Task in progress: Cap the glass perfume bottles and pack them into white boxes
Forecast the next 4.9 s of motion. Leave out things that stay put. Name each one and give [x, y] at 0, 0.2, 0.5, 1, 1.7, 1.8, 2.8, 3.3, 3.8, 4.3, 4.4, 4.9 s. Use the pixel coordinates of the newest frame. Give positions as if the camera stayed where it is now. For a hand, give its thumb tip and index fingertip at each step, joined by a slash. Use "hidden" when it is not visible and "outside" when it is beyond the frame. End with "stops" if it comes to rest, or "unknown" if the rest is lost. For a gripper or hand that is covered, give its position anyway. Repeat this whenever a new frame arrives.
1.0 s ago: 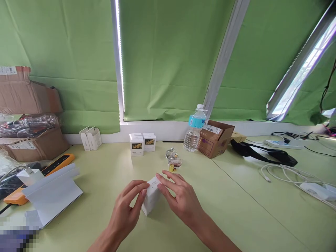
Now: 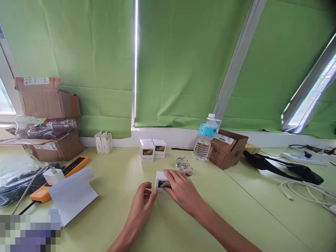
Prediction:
white perfume box with green picture: [163, 183] [160, 166] [159, 154] [163, 152] stops
white perfume box with red picture: [107, 143] [107, 143] [107, 143] [107, 143] [107, 143] [107, 143] [116, 143] [153, 174] [150, 183] [149, 179] stops
white cardboard insert: [72, 194] [72, 194] [72, 194] [72, 194] [72, 194] [72, 194] [72, 194] [72, 194] [72, 194] [80, 190] [80, 189] [112, 181]
left hand: [157, 191]/[154, 186] [154, 189]/[152, 188] [155, 191]/[155, 193] [154, 189]/[155, 193] [137, 168]/[136, 167] [135, 165]/[134, 164] [123, 149]/[121, 145] [144, 180]/[146, 179] [135, 192]/[139, 183] [78, 183]/[77, 184] [77, 182]/[77, 186] [94, 178]/[96, 170]
right hand: [167, 187]/[163, 174] [164, 167]/[161, 158] [161, 154]/[160, 148] [154, 165]/[152, 160] [153, 186]/[151, 191] [154, 186]/[150, 189] [152, 186]/[149, 188] [151, 187]/[156, 171] [153, 187]/[156, 170] [161, 177]/[159, 169] [162, 177]/[159, 170] [138, 221]/[137, 196]

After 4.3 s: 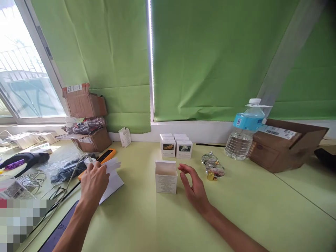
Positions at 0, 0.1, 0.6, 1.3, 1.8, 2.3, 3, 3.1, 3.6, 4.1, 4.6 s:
white perfume box with red picture: [166, 179] [166, 179] [166, 179] [166, 179] [166, 179] [166, 179] [170, 185] [170, 186] [173, 189] [173, 186] [174, 181]
white cardboard insert: [110, 177] [109, 176] [132, 173] [155, 191] [164, 198] [167, 199] [170, 161] [170, 160] [175, 169] [171, 174] [172, 172]
left hand: [107, 171]/[107, 172] [106, 170]/[107, 174] [117, 169]/[118, 162] [162, 200]/[159, 181] [166, 212]/[156, 177] [162, 199]/[152, 172] [163, 181]/[163, 174] [162, 183]/[161, 174] [164, 187]/[162, 177] [164, 187]/[157, 165] [169, 191]/[169, 182]
right hand: [183, 174]/[181, 166] [184, 175]/[181, 167] [158, 215]/[158, 190] [170, 201]/[166, 181] [160, 207]/[160, 185] [174, 193]/[172, 193] [180, 154]/[176, 153] [182, 154]/[177, 153] [182, 163]/[177, 150] [189, 160]/[183, 157] [227, 166]/[224, 158]

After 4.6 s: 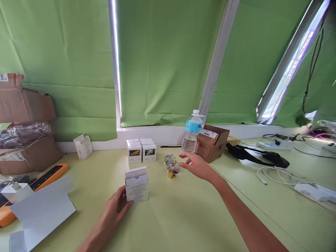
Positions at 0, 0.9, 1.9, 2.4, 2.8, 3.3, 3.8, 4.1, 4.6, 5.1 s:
white perfume box with red picture: [137, 188] [133, 181] stops
white cardboard insert: [136, 178] [132, 172] stops
pinkish glass perfume bottle with gold neck: [174, 169] [167, 180] [147, 206] [145, 206] [143, 206] [143, 206] [143, 206] [141, 202] [141, 202] [142, 211]
gold bottle cap: [171, 174] [167, 189] [153, 219] [153, 219] [153, 219] [153, 219] [153, 219] [153, 219] [151, 196] [150, 199]
left hand: [133, 200]/[133, 190] [132, 207]/[133, 196] [145, 212]/[145, 200] [144, 212]/[145, 201] [145, 213]/[146, 202] [145, 212]/[146, 201] [145, 212]/[146, 202] [141, 207]/[140, 199] [141, 209]/[141, 201] [146, 217]/[146, 207]
right hand: [180, 163]/[179, 157] [173, 185]/[170, 181] [172, 194]/[172, 196] [151, 197]/[144, 193] [149, 199]/[141, 198] [148, 198]/[144, 206] [150, 200]/[142, 200] [149, 206]/[152, 202] [154, 197]/[149, 193] [149, 205]/[140, 196]

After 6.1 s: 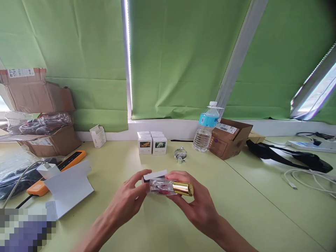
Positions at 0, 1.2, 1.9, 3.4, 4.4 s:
white perfume box with red picture: [150, 183] [157, 188] [156, 185] [157, 189] [145, 149]
gold bottle cap: [183, 189] hidden [157, 185] hidden hidden
left hand: [144, 188]/[153, 187] [148, 198]/[156, 180] [148, 190]/[153, 185] [149, 188]/[157, 181] [137, 180]/[138, 177]
right hand: [171, 193]/[169, 179] [163, 199]/[156, 188] [170, 187]/[167, 173] [158, 198]/[162, 167] [147, 150]/[144, 140]

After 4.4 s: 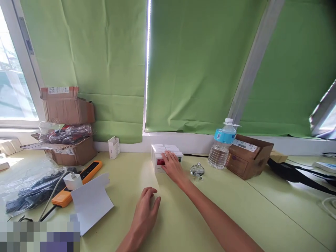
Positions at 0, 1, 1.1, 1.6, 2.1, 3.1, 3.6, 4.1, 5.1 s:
white perfume box: [114, 147] [114, 142] [115, 148] [149, 174] [159, 180] [189, 197] [189, 197] [189, 197] [182, 203]
white cardboard insert: [92, 203] [92, 203] [92, 203] [92, 203] [92, 203] [127, 205] [166, 245] [185, 232] [182, 173]
left hand: [159, 198]/[159, 195] [136, 183]/[142, 192] [137, 182]/[141, 194] [151, 188]/[140, 177] unknown
right hand: [164, 165]/[161, 154] [106, 153]/[107, 149] [110, 159]/[111, 157] [152, 178]/[145, 178] [180, 234]/[169, 228] outside/[164, 239] outside/[159, 244] [187, 232]/[181, 224] [190, 172]/[184, 170]

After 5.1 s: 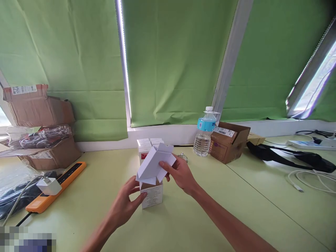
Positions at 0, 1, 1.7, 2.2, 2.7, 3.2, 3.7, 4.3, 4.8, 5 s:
white perfume box: [152, 194] [152, 195] [151, 191] [145, 176] stops
white cardboard insert: [155, 165] [150, 180] [150, 180] [145, 167] stops
clear glass perfume bottle with silver neck: [183, 158] [183, 158] [183, 158] [182, 163] [172, 190] [165, 200] stops
silver bottle cap: [181, 167] [181, 167] [181, 167] [181, 168] [176, 200] [170, 212] stops
small silver spray nozzle: hidden hidden hidden hidden hidden [188, 193] [170, 189] [164, 192] [162, 192] [161, 192]
left hand: [147, 191]/[148, 178] [145, 192]/[139, 181] [146, 195]/[142, 179] [142, 188]/[141, 176] [141, 191]/[137, 183] [164, 205]/[162, 195] [163, 206]/[163, 199] [162, 206]/[163, 199] [162, 208]/[163, 200] [161, 209]/[162, 200]
right hand: [161, 163]/[159, 162] [157, 179]/[153, 177] [186, 153]/[184, 149] [184, 166]/[183, 161] [180, 197]/[175, 188] [191, 192]/[187, 185] [173, 190]/[168, 188] [169, 193]/[160, 188] [168, 196]/[159, 191] [167, 198]/[158, 192]

